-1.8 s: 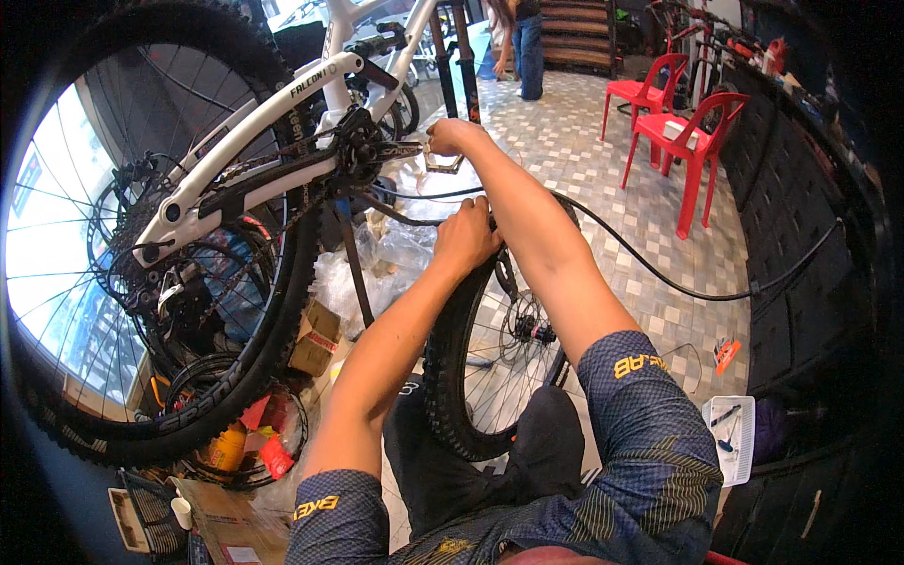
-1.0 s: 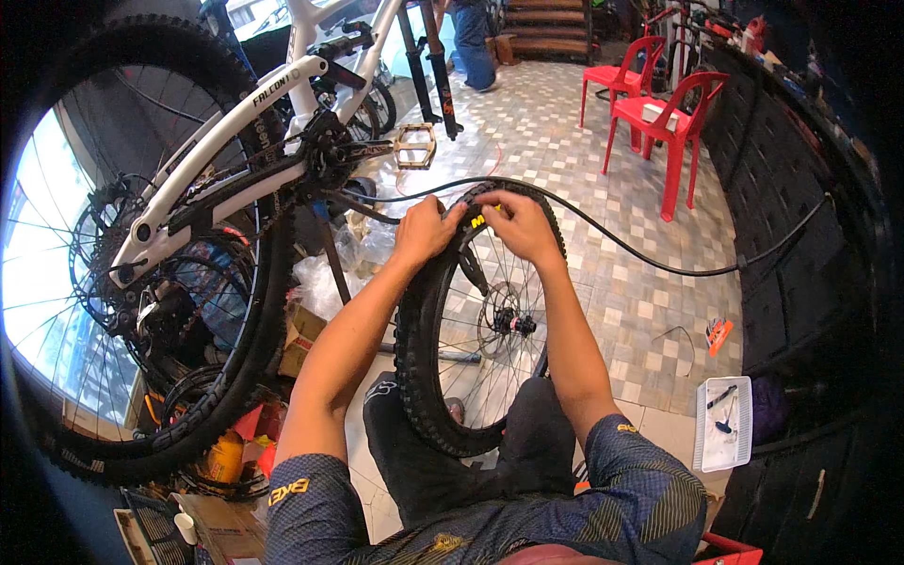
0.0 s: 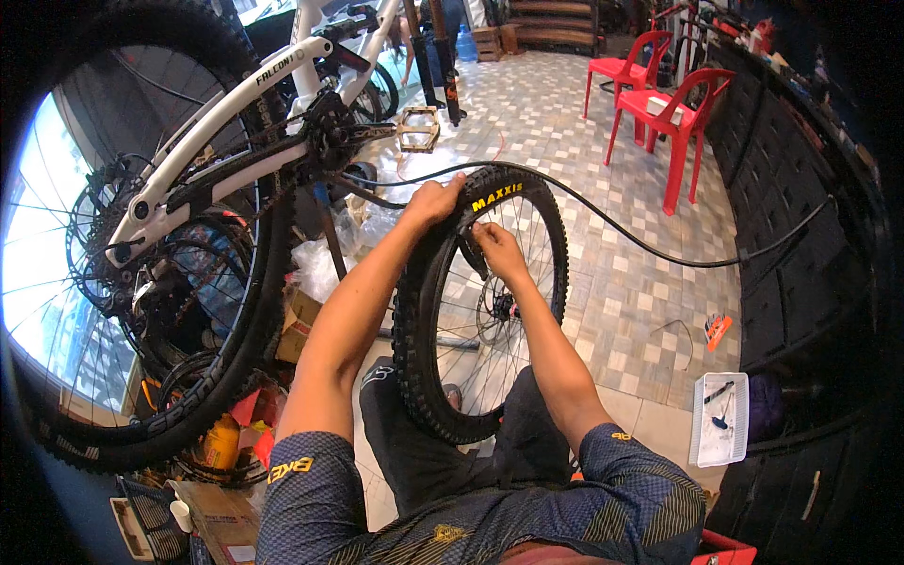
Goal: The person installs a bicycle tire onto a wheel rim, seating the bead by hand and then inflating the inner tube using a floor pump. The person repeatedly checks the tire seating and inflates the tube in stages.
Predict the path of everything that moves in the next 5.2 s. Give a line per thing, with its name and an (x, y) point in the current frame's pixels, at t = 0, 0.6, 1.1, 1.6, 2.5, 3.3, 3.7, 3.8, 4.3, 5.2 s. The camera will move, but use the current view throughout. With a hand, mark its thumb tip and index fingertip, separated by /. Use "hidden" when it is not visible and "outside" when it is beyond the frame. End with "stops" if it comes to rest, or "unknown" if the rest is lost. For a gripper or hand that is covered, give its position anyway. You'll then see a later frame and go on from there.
left hand: (465, 176)/(444, 203) (471, 180)/(454, 200) (472, 171)/(464, 199) (476, 175)/(482, 204) (458, 192)/(447, 224) (427, 222)/(436, 250) (435, 225)/(433, 260) (434, 221)/(439, 254) (446, 234)/(443, 264) (459, 232)/(435, 235)
right hand: (477, 225)/(475, 238) (477, 229)/(469, 226) (480, 221)/(468, 225) (476, 220)/(466, 228) (476, 223)/(466, 226) (440, 185)/(450, 188) (444, 214)/(458, 205) (454, 214)/(453, 210) (447, 217)/(460, 211) (458, 240)/(475, 237)

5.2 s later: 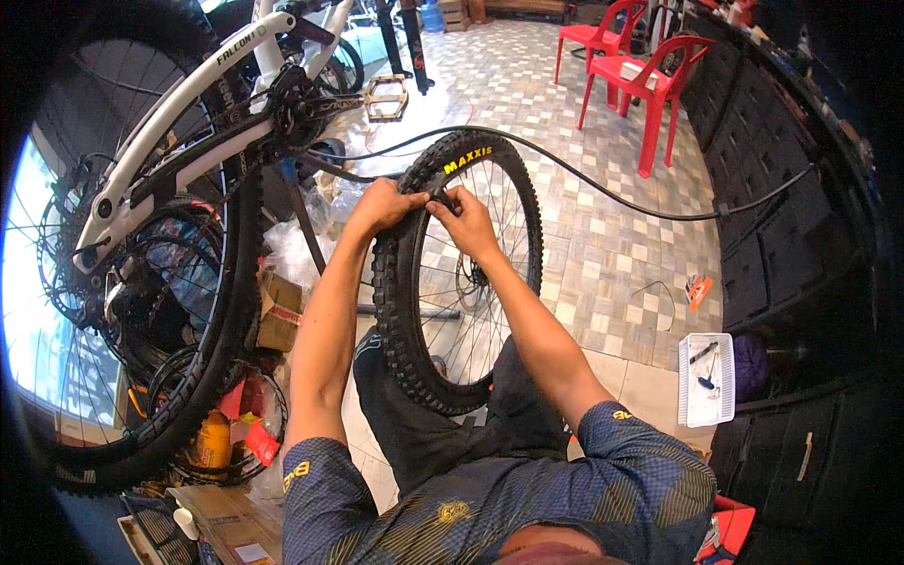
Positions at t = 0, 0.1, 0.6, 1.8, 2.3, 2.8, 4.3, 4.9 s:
black tire lever tool: (445, 202) (446, 201) (447, 208) (473, 196) (413, 243) (431, 238) stops
left hand: (428, 199)/(403, 204) (431, 204)/(410, 205) (419, 205)/(416, 209) (444, 188)/(425, 196) (443, 191)/(394, 174) (429, 182)/(386, 172) (433, 181)/(424, 192) (432, 185)/(426, 194)
right hand: (428, 207)/(445, 203) (428, 205)/(443, 203) (430, 207)/(442, 202) (456, 192)/(465, 191) (396, 245)/(408, 240) (417, 202)/(417, 193) (425, 197)/(429, 207) (424, 216)/(431, 208)

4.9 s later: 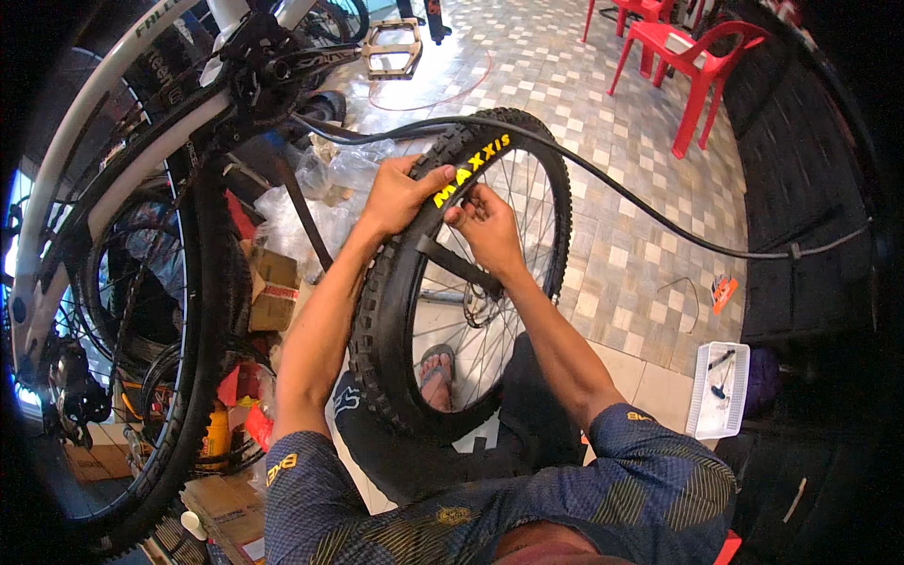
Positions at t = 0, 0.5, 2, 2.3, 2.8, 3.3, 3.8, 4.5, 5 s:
bicycle wheel with black Maxxis tire: (463, 278) (462, 262) (468, 284) (493, 268) (501, 227) (557, 261) (532, 326) (469, 342) (477, 323)
black tire lever tool: (458, 264) (458, 264) (473, 232) (511, 226) (558, 219) (594, 152) (560, 215) (514, 230) hidden
left hand: (454, 171)/(445, 179) (452, 171)/(457, 177) (444, 167)/(442, 170) (460, 166)/(454, 167) (470, 218)/(454, 223) (547, 270)/(520, 268) (470, 334)/(446, 345) (416, 346)/(398, 360) (429, 333)/(412, 352)
right hand: (441, 212)/(449, 196) (452, 202)/(452, 197) (453, 226)/(464, 222) (559, 143)/(555, 157) (535, 216)/(548, 212) (576, 155)/(582, 166) (541, 220)/(547, 224) (497, 231)/(507, 235) (501, 209)/(498, 227)

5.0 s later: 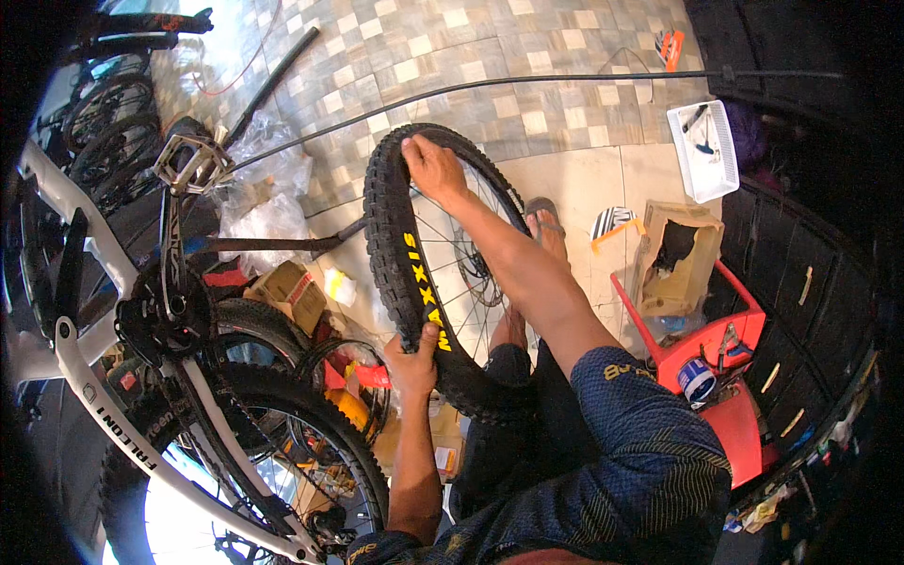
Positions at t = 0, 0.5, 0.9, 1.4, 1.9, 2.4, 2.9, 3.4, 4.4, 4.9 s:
bicycle wheel with black Maxxis tire: (456, 271) (461, 265) (458, 262) (438, 255) (414, 254) (414, 247) (423, 229) (401, 233) (412, 247) (407, 241)
black tire lever tool: hidden hidden hidden (516, 163) (486, 200) (417, 221) (438, 186) (394, 161) (394, 170) (381, 160)
left hand: (433, 322)/(431, 329) (423, 314)/(422, 315) (426, 319)/(423, 323) (364, 244)/(365, 251) (324, 226)/(328, 240) (337, 196)/(335, 218) (379, 156)/(353, 181) (354, 140)/(331, 154) (352, 167)/(331, 164) (337, 151)/(311, 156)
right hand: (404, 142)/(413, 152) (403, 143)/(404, 164) (402, 154)/(407, 170) (508, 144)/(499, 149) (498, 202)/(499, 193) (420, 249)/(413, 215) (435, 197)/(440, 181) (390, 172)/(394, 153) (386, 183)/(389, 162) (372, 169)/(375, 152)

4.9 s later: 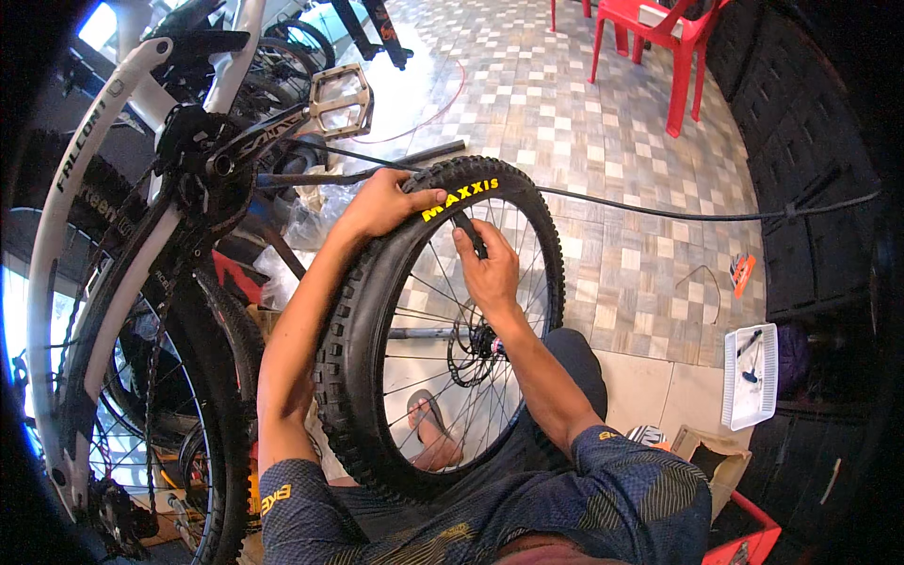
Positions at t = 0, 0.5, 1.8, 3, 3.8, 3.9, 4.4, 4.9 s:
black tire lever tool: (470, 233) (471, 222) (458, 234) (471, 244) (466, 222) (467, 215) (480, 209) (497, 229)
left hand: (441, 196)/(413, 196) (444, 190)/(418, 194) (435, 211)/(418, 224) (435, 205)/(429, 217) (439, 206)/(437, 218) (444, 206)/(444, 219) (461, 204)/(465, 215) (456, 214)/(461, 222)
right hand: (459, 233)/(469, 226) (458, 224)/(466, 219) (464, 241)/(486, 233) (469, 249)/(479, 234) (473, 231)/(493, 221) (480, 231)/(500, 218) (512, 232)/(528, 206) (505, 254)/(528, 237)

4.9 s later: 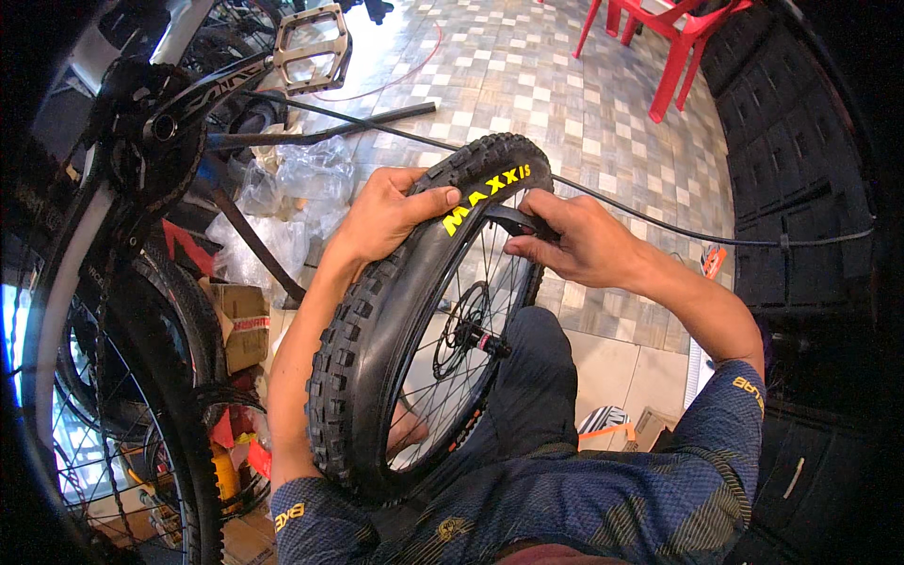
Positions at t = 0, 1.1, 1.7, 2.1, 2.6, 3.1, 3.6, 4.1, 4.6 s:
bicycle wheel with black Maxxis tire: (431, 322) (479, 366) (459, 408) (431, 394) (438, 364) (467, 333) (429, 330) (422, 348) (418, 309)
black tire lever tool: (514, 220) (625, 299) (600, 332) (595, 339) (590, 345) (594, 425) stops
left hand: (455, 194)/(456, 201) (588, 227)/(552, 224) (550, 318)/(533, 299) (450, 289)/(430, 267) (402, 253)/(392, 220) (367, 274)/(345, 185) (464, 270)/(380, 217) (439, 291)/(388, 262) (419, 308)/(393, 288)
right hand: (514, 246)/(539, 227) (621, 284)/(649, 282) (610, 372)/(626, 309) unknown

